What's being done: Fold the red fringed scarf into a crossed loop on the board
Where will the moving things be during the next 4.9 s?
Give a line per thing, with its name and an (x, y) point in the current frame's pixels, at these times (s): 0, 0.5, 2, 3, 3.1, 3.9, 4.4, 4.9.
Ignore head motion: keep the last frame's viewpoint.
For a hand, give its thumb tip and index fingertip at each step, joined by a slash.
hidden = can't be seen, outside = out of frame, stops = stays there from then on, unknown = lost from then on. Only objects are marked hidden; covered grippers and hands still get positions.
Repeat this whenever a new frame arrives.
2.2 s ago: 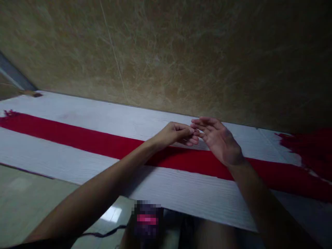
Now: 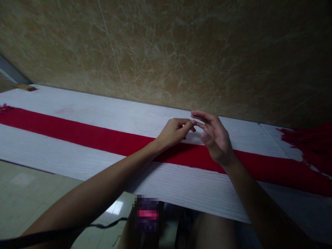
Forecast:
left hand: (198, 120)/(195, 132) (198, 118)/(198, 128) (199, 120)/(188, 133) (197, 119)/(187, 133) (197, 119)/(186, 133) (202, 121)/(186, 133) (203, 120)/(188, 134) (203, 119)/(189, 133)
right hand: (202, 134)/(195, 114) (211, 129)/(199, 111) (221, 126)/(208, 104) (217, 126)/(205, 109) (216, 127)/(205, 109) (221, 123)/(206, 109) (223, 121)/(204, 107) (225, 120)/(205, 108)

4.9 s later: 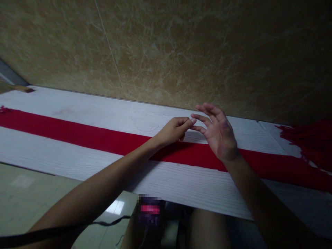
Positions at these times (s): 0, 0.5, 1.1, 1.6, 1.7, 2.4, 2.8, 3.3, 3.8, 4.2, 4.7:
left hand: (201, 118)/(188, 132) (201, 119)/(188, 133) (204, 124)/(192, 136) (208, 129)/(197, 138) (208, 129)/(196, 139) (207, 129)/(198, 140) (203, 126)/(195, 138) (202, 127)/(196, 137) (199, 126)/(195, 127) (201, 126)/(192, 129) (200, 127)/(191, 130)
right hand: (223, 118)/(203, 106) (224, 117)/(204, 106) (225, 115)/(204, 105) (224, 115)/(204, 106) (223, 116)/(203, 106) (224, 115)/(204, 107) (223, 115)/(204, 107) (220, 115)/(204, 108) (213, 119)/(202, 109) (209, 122)/(199, 111) (208, 124)/(198, 112)

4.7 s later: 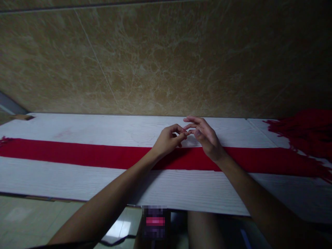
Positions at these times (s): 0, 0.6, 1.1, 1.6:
left hand: (191, 133)/(184, 136) (191, 139)/(187, 143) (186, 161)/(184, 146) (184, 164)/(181, 145)
right hand: (195, 130)/(187, 120) (185, 133)/(179, 130) (201, 147)/(199, 135) (207, 151)/(204, 140)

